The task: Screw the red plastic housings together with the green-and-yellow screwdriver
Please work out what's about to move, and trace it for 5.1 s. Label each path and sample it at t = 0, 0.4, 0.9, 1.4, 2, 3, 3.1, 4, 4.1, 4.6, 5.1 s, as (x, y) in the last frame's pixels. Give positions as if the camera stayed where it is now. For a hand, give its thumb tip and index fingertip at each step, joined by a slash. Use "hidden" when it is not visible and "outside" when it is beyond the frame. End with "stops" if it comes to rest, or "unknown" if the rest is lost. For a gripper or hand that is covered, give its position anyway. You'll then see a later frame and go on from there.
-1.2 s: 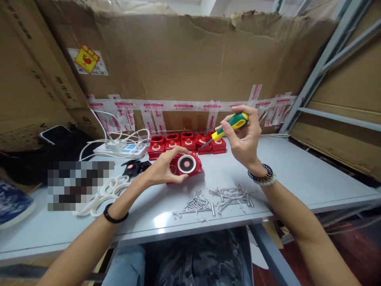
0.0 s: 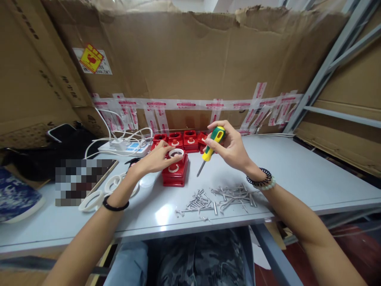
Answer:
green-and-yellow screwdriver: (210, 148) (208, 158) (208, 158) (209, 156) (209, 157) (208, 159) (208, 159) (208, 160) (208, 160) (211, 155) (211, 155)
red plastic housing with white ring: (175, 168) (178, 171) (180, 173) (181, 173) (182, 173) (177, 169) (178, 170) (177, 171) (176, 171) (178, 169) (181, 171)
left hand: (183, 156)/(178, 152) (180, 170)/(181, 147) (185, 170)/(176, 162) (184, 174)/(183, 161) (183, 185)/(189, 162) (182, 178)/(201, 161) (183, 178)/(199, 157) (180, 179)/(180, 158) (179, 178)/(180, 158) (179, 177)/(184, 156) (181, 180)/(185, 159)
right hand: (206, 141)/(209, 129) (200, 151)/(203, 141) (201, 152)/(202, 144) (201, 150)/(205, 141) (202, 149)/(205, 142) (202, 152)/(203, 144) (202, 151)/(203, 144) (202, 152)/(202, 144) (202, 152)/(202, 144) (205, 146)/(208, 136) (204, 146)/(208, 137)

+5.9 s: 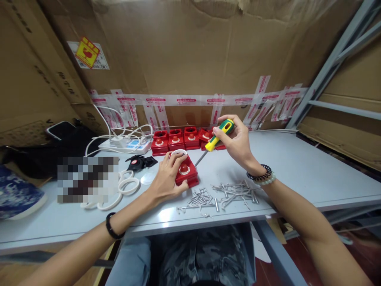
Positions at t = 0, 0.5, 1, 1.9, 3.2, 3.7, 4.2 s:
green-and-yellow screwdriver: (215, 140) (215, 140) (215, 140) (214, 143) (211, 147) (212, 146) (209, 151)
small silver screw: (195, 166) (195, 166) (195, 166) (194, 169) (193, 174) (193, 173) (193, 176)
left hand: (185, 180)/(189, 157) (186, 180)/(188, 157) (185, 180)/(188, 157) (184, 180)/(188, 157) (181, 178)/(192, 168) (185, 180)/(192, 157) (182, 181)/(192, 168)
right hand: (214, 128)/(219, 122) (213, 129)/(219, 121) (213, 130)/(219, 122) (209, 134)/(216, 124) (206, 140)/(211, 130) (207, 138)/(213, 127) (204, 145)/(209, 133)

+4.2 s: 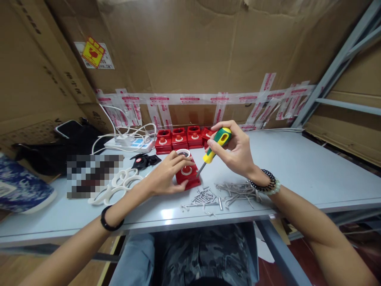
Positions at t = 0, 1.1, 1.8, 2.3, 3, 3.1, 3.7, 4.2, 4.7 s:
green-and-yellow screwdriver: (213, 150) (215, 146) (207, 146) (202, 146) (201, 149) (201, 148) (201, 149) (204, 149) (206, 148)
left hand: (186, 180)/(195, 167) (190, 177)/(196, 159) (192, 177)/(198, 162) (192, 178)/(194, 175) stops
right hand: (208, 143)/(213, 131) (210, 138)/(213, 128) (209, 136)/(199, 118) (199, 136)/(192, 121) (194, 145)/(191, 127) (200, 143)/(188, 124) (197, 148)/(191, 128) (194, 152)/(195, 131) (197, 144)/(197, 124)

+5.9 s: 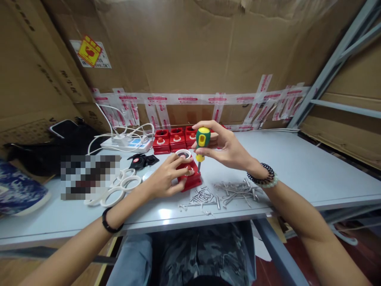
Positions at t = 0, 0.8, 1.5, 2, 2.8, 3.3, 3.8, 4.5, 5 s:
green-and-yellow screwdriver: (201, 148) (203, 147) (214, 149) (202, 163) (212, 152) (215, 148) (217, 142) (217, 143) (215, 145)
red plastic housing with white ring: (188, 171) (187, 170) (188, 168) (186, 162) (185, 167) (185, 168) (188, 172) stops
small silver screw: hidden hidden hidden hidden (201, 184) (201, 182) (198, 171) (200, 175) (200, 174)
left hand: (185, 178)/(193, 175) (184, 178)/(193, 176) (188, 174)/(196, 165) (189, 164)/(192, 147) (188, 176)/(187, 155) (188, 176)/(189, 158) (193, 182)/(192, 166) stops
right hand: (197, 154)/(193, 130) (199, 149)/(194, 126) (203, 144)/(209, 127) (193, 161)/(192, 145) (203, 147)/(208, 131) (207, 141)/(214, 126) (210, 133)/(220, 121) (208, 137)/(218, 123) (207, 138)/(215, 126)

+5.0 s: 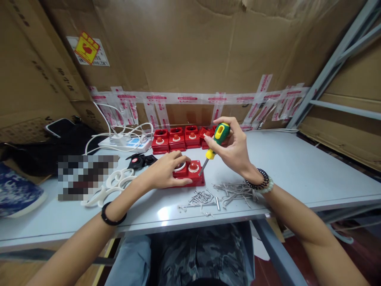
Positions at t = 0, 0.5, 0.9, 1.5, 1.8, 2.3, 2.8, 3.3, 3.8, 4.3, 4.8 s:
green-and-yellow screwdriver: (215, 145) (214, 145) (207, 149) (204, 149) (206, 150) (204, 150) (203, 149) (202, 148) (202, 147) (206, 148) (205, 149)
right hand: (206, 139)/(214, 126) (207, 138)/(215, 124) (194, 144)/(201, 124) (194, 149)/(196, 126) (196, 146)/(196, 124) (191, 154)/(195, 127) (192, 155)/(194, 125) (198, 152)/(196, 124) (195, 155)/(194, 126) (193, 151)/(198, 126) (195, 154)/(201, 131)

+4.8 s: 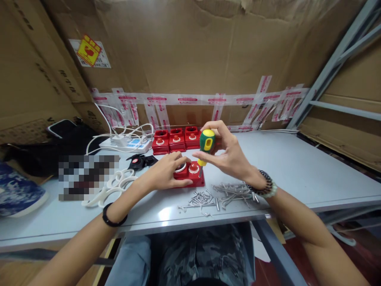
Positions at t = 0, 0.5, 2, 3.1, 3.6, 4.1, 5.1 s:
green-and-yellow screwdriver: (205, 149) (205, 150) (228, 137) (228, 141) (225, 146) (227, 146) (230, 143)
red plastic housing with white ring: (188, 172) (188, 172) (184, 172) (186, 159) (184, 167) (189, 167) (183, 164)
left hand: (192, 183)/(191, 164) (192, 183)/(191, 165) (181, 181)/(186, 155) (187, 173)/(190, 153) (191, 168)/(187, 152) (200, 158)/(186, 150) (226, 171)/(222, 174)
right hand: (195, 155)/(201, 132) (204, 160)/(199, 136) (222, 125)/(228, 117) (219, 142)/(219, 140) (218, 151)/(216, 151) (219, 149)/(217, 150) (220, 146)/(220, 145)

